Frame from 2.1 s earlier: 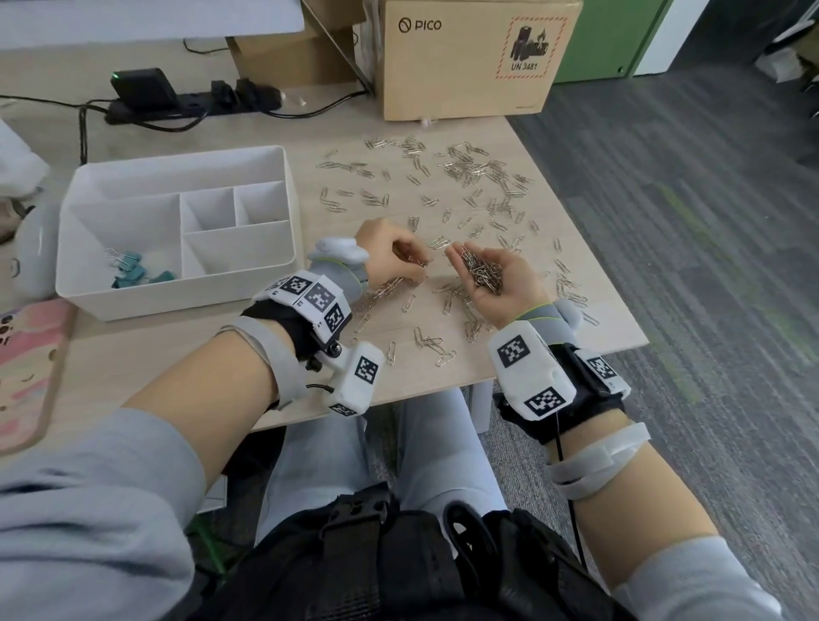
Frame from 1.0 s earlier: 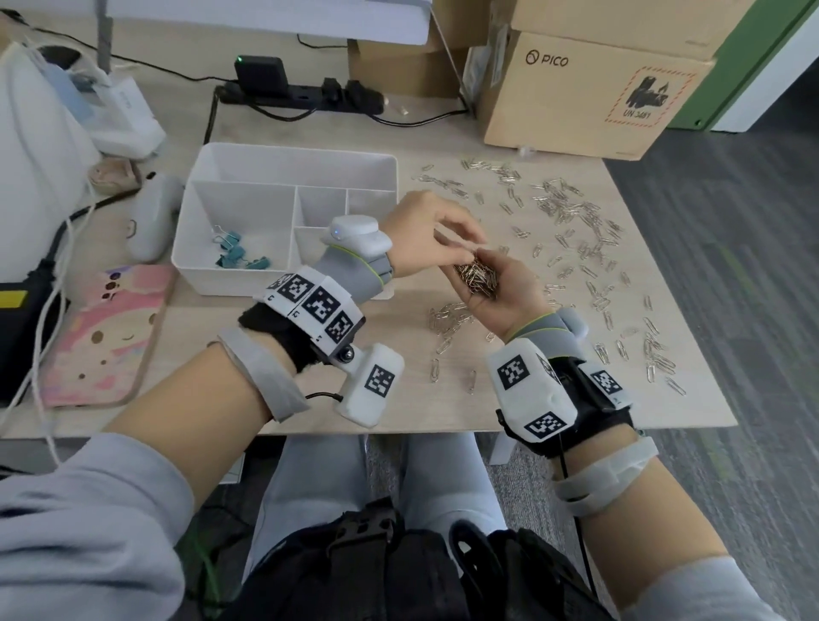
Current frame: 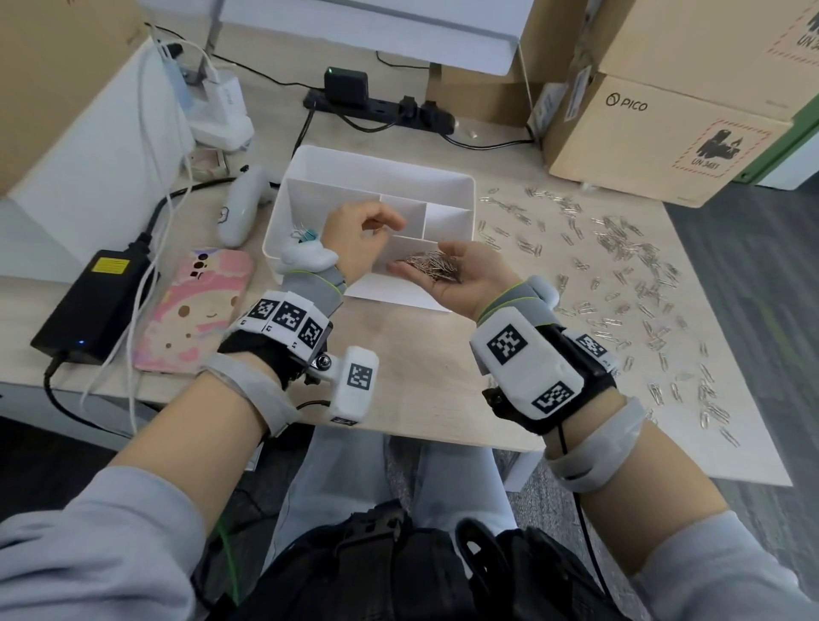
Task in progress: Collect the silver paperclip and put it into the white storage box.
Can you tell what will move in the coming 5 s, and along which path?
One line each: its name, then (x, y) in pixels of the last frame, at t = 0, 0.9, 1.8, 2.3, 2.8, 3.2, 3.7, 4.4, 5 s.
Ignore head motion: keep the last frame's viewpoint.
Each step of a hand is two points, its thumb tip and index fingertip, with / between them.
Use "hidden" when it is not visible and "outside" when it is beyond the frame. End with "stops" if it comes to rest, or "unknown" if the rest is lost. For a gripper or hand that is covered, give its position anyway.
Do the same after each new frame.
bunch of silver paperclips: (434, 266) (406, 273) stops
left hand: (381, 233)/(402, 225) (391, 244)/(413, 238) (494, 320)/(503, 298) (513, 379)/(517, 341) (523, 386)/(503, 358) (537, 398)/(529, 383) (547, 415)/(526, 326) (599, 385)/(546, 307) (593, 372)/(589, 346)
right hand: (433, 246)/(409, 253) (470, 236)/(439, 260) (556, 305)/(552, 297) (657, 382)/(673, 372) (642, 384)/(653, 365) (604, 388)/(617, 372) (573, 420)/(607, 370) (616, 360)/(613, 352) (619, 356)/(612, 349)

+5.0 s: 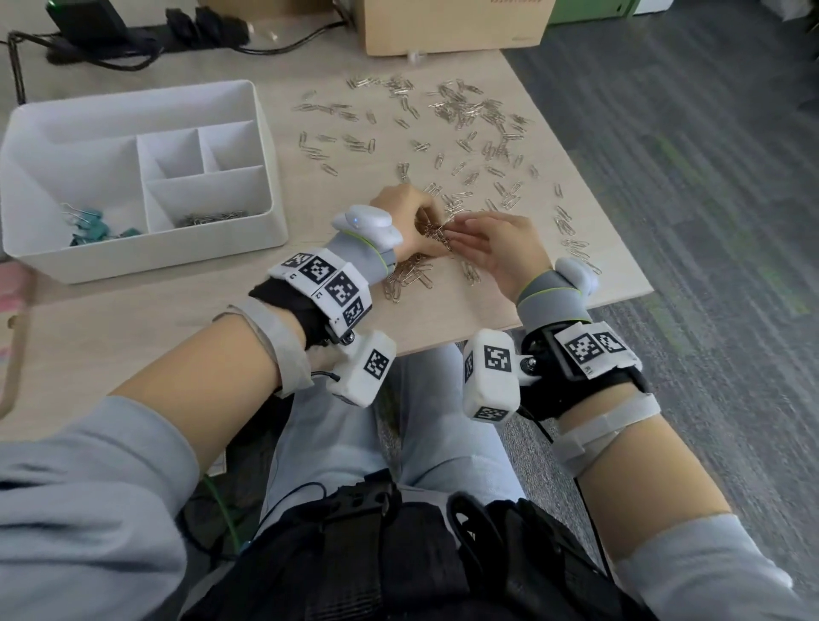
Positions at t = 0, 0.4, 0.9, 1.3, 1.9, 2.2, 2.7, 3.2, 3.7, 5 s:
bunch of silver paperclips: (434, 230) (427, 217) (453, 172) (488, 151) (505, 155) (506, 165) (502, 204) (505, 218) (499, 217) (527, 219)
left hand: (448, 254)/(440, 229) (436, 234)/(433, 223) (477, 172)/(477, 156) (476, 103)/(480, 99) (473, 119)/(478, 116) (448, 149)/(457, 149) (427, 262)/(449, 190) (448, 234)/(445, 218) (444, 206)/(442, 197) (444, 241)/(446, 237)
right hand: (468, 228)/(455, 224) (469, 214)/(463, 216) (460, 155)/(438, 148) (485, 131)/(465, 127) (497, 137)/(483, 127) (499, 149)/(487, 135) (502, 182)/(488, 168) (509, 194)/(488, 182) (503, 194)/(481, 185) (519, 194)/(513, 184)

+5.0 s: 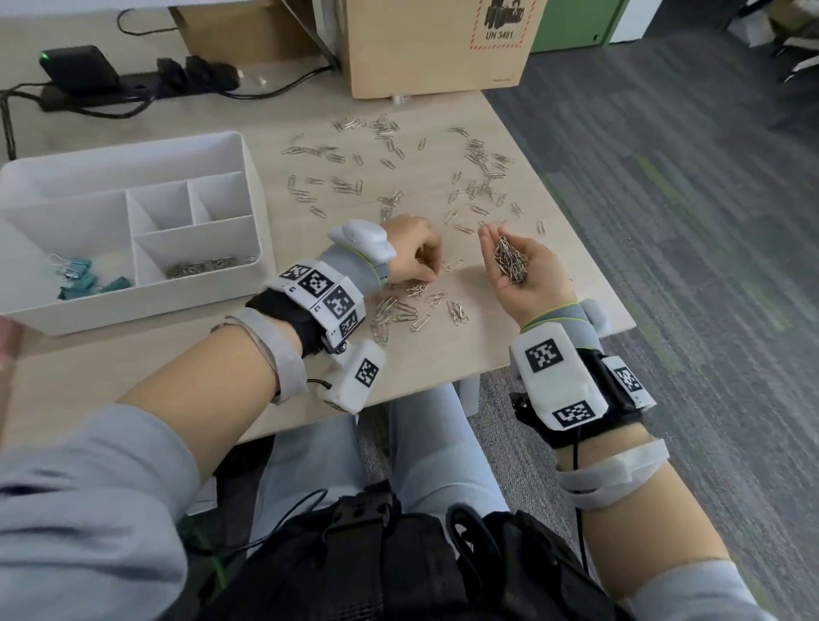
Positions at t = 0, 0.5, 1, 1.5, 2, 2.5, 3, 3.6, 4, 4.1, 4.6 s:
bunch of silver paperclips: (511, 260) (485, 269) (485, 273) (467, 269) (473, 265) (503, 270) (485, 273) (480, 276) (477, 275) (473, 272) (443, 264)
left hand: (431, 281)/(432, 276) (396, 331)/(417, 267) (410, 284)/(407, 274) (441, 253)/(440, 242) (465, 247)/(478, 241) (467, 325)/(467, 289) (409, 301)/(415, 264) (400, 292)/(404, 280) (408, 277)/(407, 267) (413, 269)/(413, 257) (458, 246)/(461, 237)
right hand: (502, 236)/(496, 227) (475, 243)/(467, 236) (475, 249)/(467, 241) (465, 247)/(452, 242) (464, 239)/(448, 225) (497, 245)/(487, 234) (480, 247)/(472, 240) (475, 254)/(464, 246) (472, 251)/(462, 242) (467, 248)/(458, 240) (442, 238)/(434, 229)

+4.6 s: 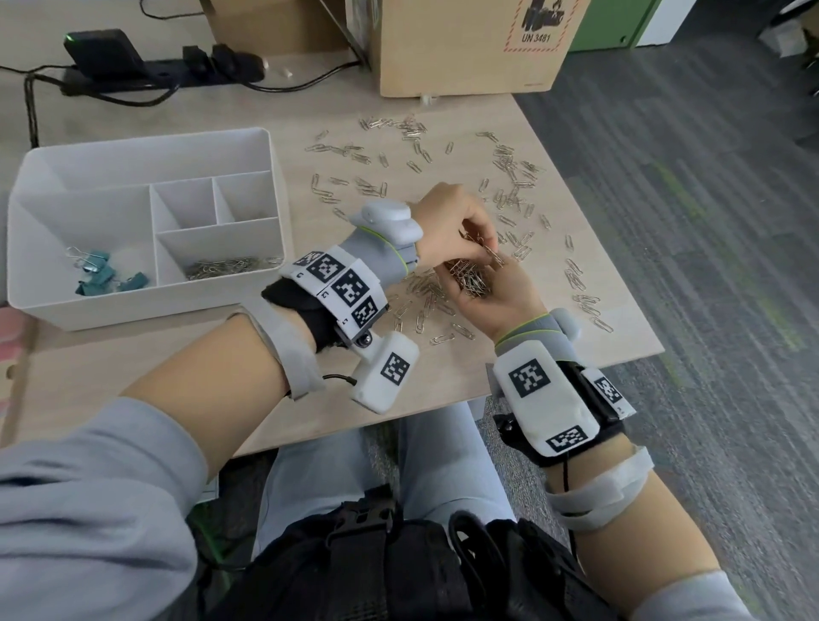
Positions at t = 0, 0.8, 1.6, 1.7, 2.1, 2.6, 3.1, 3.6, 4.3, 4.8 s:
bunch of silver paperclips: (470, 277) (485, 268) (483, 275) (477, 272) (440, 273) (379, 253) (261, 252) (242, 248) (228, 264) (228, 264)
left hand: (488, 260)/(491, 250) (442, 321)/(437, 254) (426, 271)/(427, 262) (427, 254)/(425, 245) (452, 256)/(455, 248) (348, 212)/(352, 204) (181, 232)/(212, 222) (180, 244)/(215, 223) (218, 243)/(214, 249) (244, 347)/(233, 352)
right hand: (470, 249)/(463, 241) (482, 244)/(471, 236) (484, 246)/(474, 243) (482, 241)/(466, 240) (433, 243)/(424, 225) (373, 224)/(352, 219) (247, 231)/(217, 226) (245, 228)/(226, 240) (275, 232)/(255, 237) (282, 256)/(264, 255)

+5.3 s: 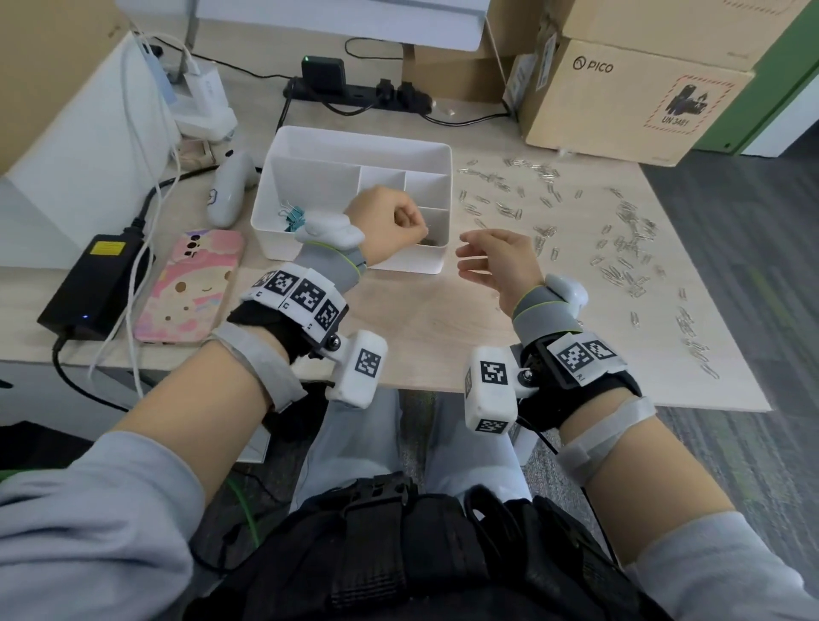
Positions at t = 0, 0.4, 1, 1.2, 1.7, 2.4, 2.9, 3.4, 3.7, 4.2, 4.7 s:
bunch of silver paperclips: hidden hidden (597, 265) (598, 271) (589, 299) (566, 281) (553, 276) (550, 272) (547, 275) (546, 261) (548, 261)
left hand: (423, 232)/(421, 234) (470, 238)/(478, 223) (549, 348)/(509, 271) (568, 339)/(528, 274) (542, 328)/(541, 276) (539, 222)/(536, 222) (549, 236)/(532, 220) (509, 180)/(492, 163) (552, 201)/(537, 193) (540, 169)/(535, 153) (566, 185)/(558, 184)
right hand: (468, 238)/(459, 240) (553, 258)/(546, 248) (637, 320)/(679, 325) (607, 319)/(635, 314) (581, 333)/(623, 296) (653, 263)/(652, 257) (571, 258)/(584, 242) (613, 208)/(621, 222) (570, 222)/(576, 217) (587, 197)/(597, 185) (581, 207)/(569, 199)

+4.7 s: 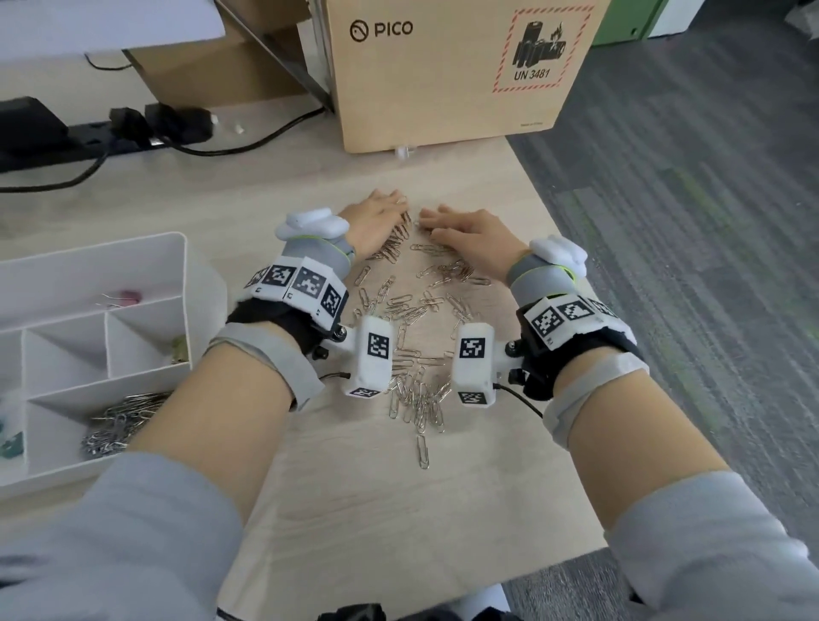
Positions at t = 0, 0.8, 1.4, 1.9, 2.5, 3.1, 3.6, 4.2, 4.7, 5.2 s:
bunch of silver paperclips: (416, 314) (426, 355) (433, 359) (427, 388) (434, 381) (410, 356) (479, 350) (524, 374) (523, 380) (496, 365)
left hand: (406, 212)/(404, 202) (413, 283)/(408, 254) (398, 370)/(375, 310) (431, 473)/(409, 341) (437, 428)/(420, 342) (420, 374)/(414, 346) (491, 378)/(494, 352) (474, 416)/(469, 332) (452, 394)/(454, 375) (466, 375)/(467, 358)
right hand: (433, 238)/(418, 225) (425, 302)/(409, 268) (486, 349)/(491, 316) (443, 356)/(441, 328) (455, 345)/(438, 344) (486, 340)/(462, 340) (480, 329)/(454, 329) (514, 342)/(502, 339) (513, 349)/(499, 345) (492, 348)/(485, 345)

